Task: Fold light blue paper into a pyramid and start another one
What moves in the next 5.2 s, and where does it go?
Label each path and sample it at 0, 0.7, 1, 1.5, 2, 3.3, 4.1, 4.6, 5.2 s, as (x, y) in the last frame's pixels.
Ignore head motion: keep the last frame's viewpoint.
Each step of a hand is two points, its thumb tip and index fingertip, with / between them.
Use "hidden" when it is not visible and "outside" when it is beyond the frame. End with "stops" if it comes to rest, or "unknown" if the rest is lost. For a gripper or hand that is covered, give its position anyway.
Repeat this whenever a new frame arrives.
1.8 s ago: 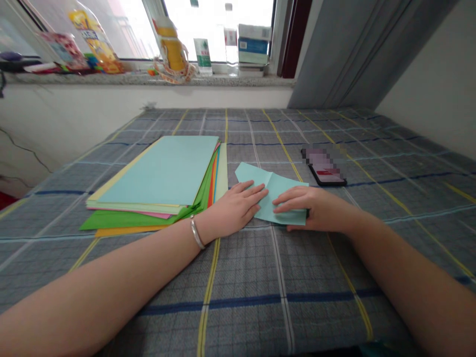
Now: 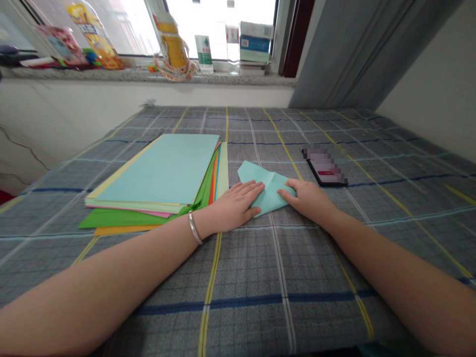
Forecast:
left hand: (260, 210)/(263, 187) (262, 211)/(264, 188) (259, 215)/(264, 190) (255, 202)/(263, 189) (261, 216)/(265, 194) (250, 201)/(260, 186) (255, 208)/(260, 187) stops

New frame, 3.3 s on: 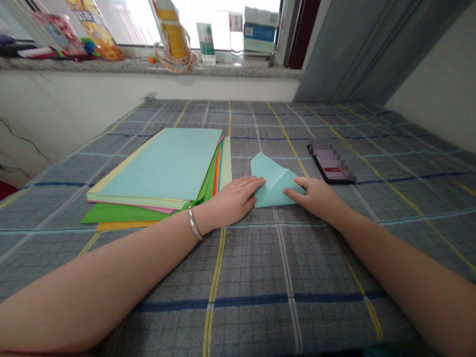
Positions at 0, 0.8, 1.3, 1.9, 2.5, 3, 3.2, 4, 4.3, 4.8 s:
left hand: (255, 197)/(265, 182) (259, 205)/(265, 183) (259, 200)/(265, 184) (260, 203)/(267, 184) (260, 200)/(265, 185) (257, 204)/(265, 182) (253, 201)/(266, 183) (261, 203)/(274, 189) stops
right hand: (284, 191)/(297, 198) (283, 191)/(293, 196) (284, 190)/(295, 196) (284, 191)/(295, 196) (284, 191)/(293, 196) (283, 191)/(293, 196) (284, 192)/(294, 196) (283, 190)/(292, 195) (283, 190)/(292, 194) (278, 196)/(278, 196)

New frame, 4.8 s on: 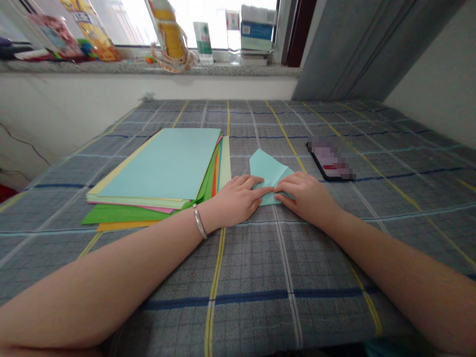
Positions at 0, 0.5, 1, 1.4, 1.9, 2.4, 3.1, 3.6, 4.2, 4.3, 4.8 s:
right hand: (276, 194)/(277, 194) (273, 200)/(276, 197) (274, 199)/(276, 198) (276, 198)/(275, 197) (278, 197)/(275, 195) (268, 201)/(278, 194) (273, 209)/(268, 209) (283, 209)/(283, 214) (305, 206)/(303, 210) (305, 205)/(305, 211) (318, 204)/(320, 208)

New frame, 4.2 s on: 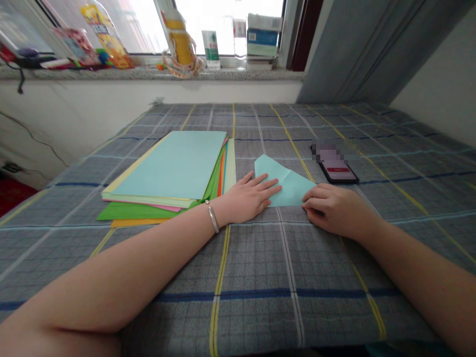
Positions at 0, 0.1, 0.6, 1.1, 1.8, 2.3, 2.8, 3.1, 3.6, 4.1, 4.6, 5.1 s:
light blue folded paper: (283, 184) (284, 185) (283, 185) (283, 184) (278, 180) (276, 176) (276, 177) (277, 174) (278, 173) (280, 173) (279, 179) (277, 180)
right hand: (309, 208)/(307, 212) (309, 207)/(308, 212) (321, 206)/(323, 210) (322, 199)/(328, 206) (278, 199)/(281, 203) (276, 193)/(276, 198) (289, 187)/(287, 192) (307, 185)/(303, 188) (325, 180)/(323, 181) (310, 185)/(310, 180) (282, 196)/(282, 199) (283, 197)/(284, 202)

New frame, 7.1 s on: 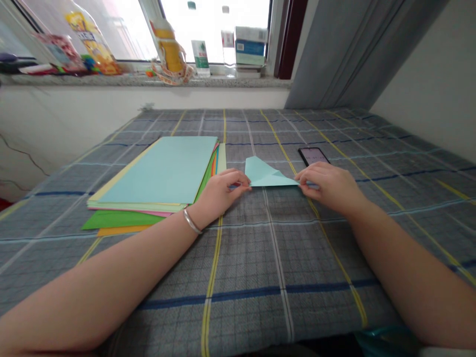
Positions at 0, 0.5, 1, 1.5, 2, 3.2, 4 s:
light blue folded paper: (266, 175) (267, 174) (267, 179) (269, 203) (263, 211) (269, 197) (266, 196)
left hand: (251, 187)/(247, 190) (250, 189)/(245, 190) (240, 186)/(240, 189) (240, 185)/(241, 188) (245, 184)/(255, 186) (258, 210)/(268, 195) (259, 210)/(257, 202)
right hand: (304, 183)/(302, 187) (314, 182)/(312, 185) (301, 188)/(292, 180) (303, 188)/(285, 174) (283, 194)/(274, 185) (273, 209)/(264, 187) (279, 212)/(276, 206)

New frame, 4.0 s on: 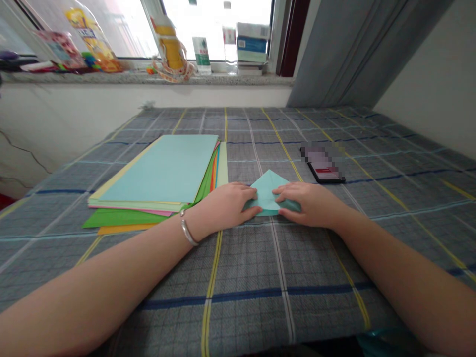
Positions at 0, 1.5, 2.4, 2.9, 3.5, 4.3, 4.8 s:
left hand: (260, 210)/(258, 202) (259, 214)/(262, 202) (251, 191)/(244, 193) (249, 190)/(244, 191) (247, 190)/(242, 192) (260, 204)/(274, 195) (265, 214)/(280, 200)
right hand: (281, 212)/(277, 206) (284, 212)/(271, 212) (294, 190)/(294, 193) (291, 187)/(292, 189) (290, 186)/(295, 188) (297, 184)/(303, 189) (299, 185)/(306, 191)

